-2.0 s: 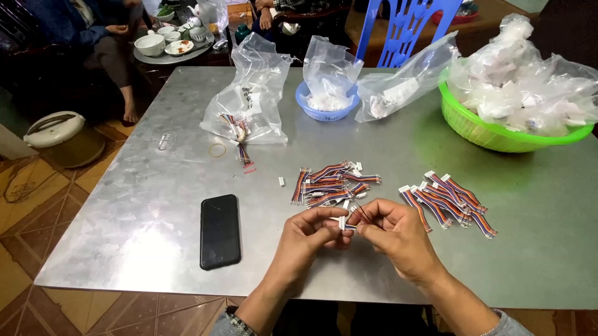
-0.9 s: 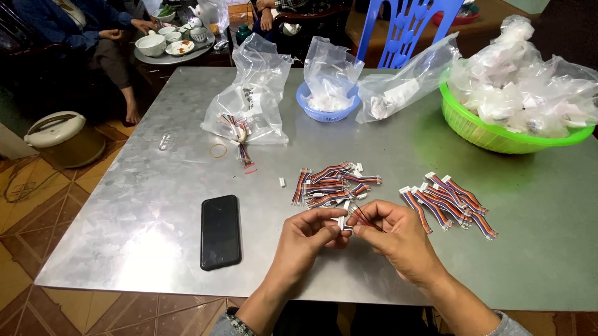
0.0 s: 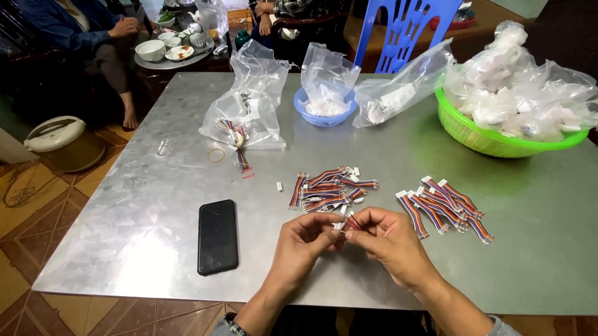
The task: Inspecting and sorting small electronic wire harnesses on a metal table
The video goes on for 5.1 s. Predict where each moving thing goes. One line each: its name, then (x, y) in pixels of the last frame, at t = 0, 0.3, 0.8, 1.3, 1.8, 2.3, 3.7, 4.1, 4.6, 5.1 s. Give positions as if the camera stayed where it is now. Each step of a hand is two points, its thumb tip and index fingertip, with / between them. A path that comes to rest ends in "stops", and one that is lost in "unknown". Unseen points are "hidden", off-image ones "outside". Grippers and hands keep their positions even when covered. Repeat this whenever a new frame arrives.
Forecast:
right hand: (347, 232)/(348, 232) (346, 233)/(348, 231) (351, 230)/(353, 230) (354, 231)/(356, 234) (350, 230)/(354, 234) (349, 231)/(348, 230) (354, 230)/(360, 236) (348, 229)/(350, 232) stops

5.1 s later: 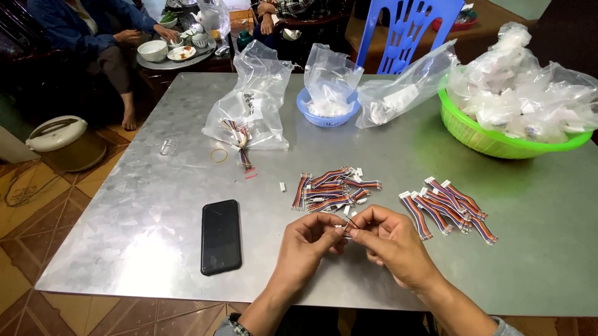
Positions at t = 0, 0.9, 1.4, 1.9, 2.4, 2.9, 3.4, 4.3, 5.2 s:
right hand: (351, 233)/(354, 233) (358, 233)/(365, 236) (356, 232)/(362, 238) (351, 231)/(356, 235) (348, 233)/(353, 236) (351, 232)/(355, 234) (358, 232)/(365, 237) (355, 231)/(360, 233) (349, 233)/(353, 233)

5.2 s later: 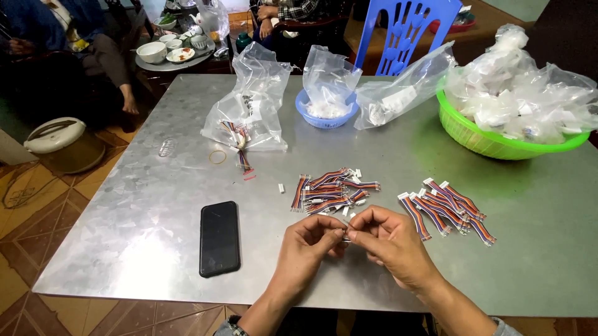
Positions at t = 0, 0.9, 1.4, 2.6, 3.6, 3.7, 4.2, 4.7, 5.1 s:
multicolored ribbon wire harness with white connector: (347, 234) (348, 233) (348, 234) (348, 230) hidden hidden (412, 210) stops
multicolored ribbon cable: hidden hidden hidden hidden (353, 193) (355, 194) (359, 200) (345, 214) (348, 222)
left hand: (342, 230)/(345, 232) (342, 233)/(348, 226) (342, 233)/(344, 226) (343, 233)/(339, 211) (324, 239)/(320, 215) (322, 236)/(316, 213) (334, 231)/(330, 232) (341, 238)/(340, 243) (343, 244)/(343, 251)
right hand: (348, 234)/(351, 234) (355, 233)/(362, 236) (357, 236)/(362, 239) (347, 232)/(349, 236) (366, 199)/(361, 202) (370, 200)/(365, 201) (356, 213)/(360, 214) (338, 229)/(337, 237) (336, 238)/(345, 240)

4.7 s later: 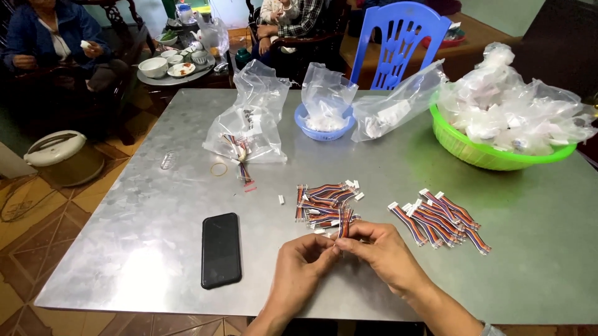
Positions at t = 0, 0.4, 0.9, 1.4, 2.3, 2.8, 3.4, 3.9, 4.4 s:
multicolored ribbon cable: (344, 225) (346, 233) (345, 236) (347, 243) (342, 230) (340, 230) (371, 225) (360, 221) (360, 226)
left hand: (340, 249)/(339, 254) (342, 255)/(342, 262) (340, 261)/(339, 268) (348, 261)/(344, 269) (334, 243)/(334, 249) (330, 240)/(330, 246) (312, 240)/(315, 234) (320, 244)/(317, 240) (328, 237)/(330, 226)
right hand: (337, 240)/(336, 247) (335, 249)/(343, 251) (334, 251)/(340, 254) (343, 232)/(352, 239) (337, 239)/(343, 248) (338, 238)/(346, 247) (362, 215)/(363, 207) (350, 229)/(352, 229) (347, 234)/(350, 235)

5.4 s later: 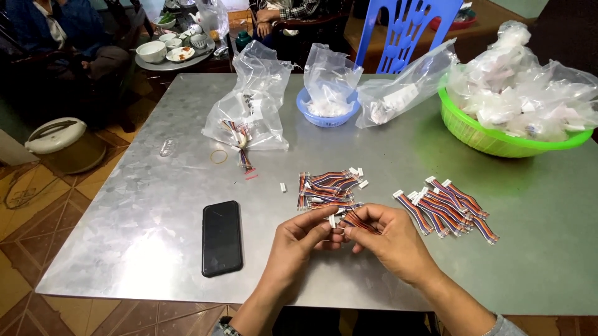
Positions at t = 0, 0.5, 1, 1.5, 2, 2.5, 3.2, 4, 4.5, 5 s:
left hand: (331, 225)/(339, 207) (333, 226)/(342, 209) (334, 228)/(341, 213) (335, 231)/(337, 220) (335, 224)/(336, 227) (333, 228)/(341, 214) (336, 230)/(341, 215) (337, 226)/(339, 229) (339, 232)/(339, 217) (338, 231)/(340, 217)

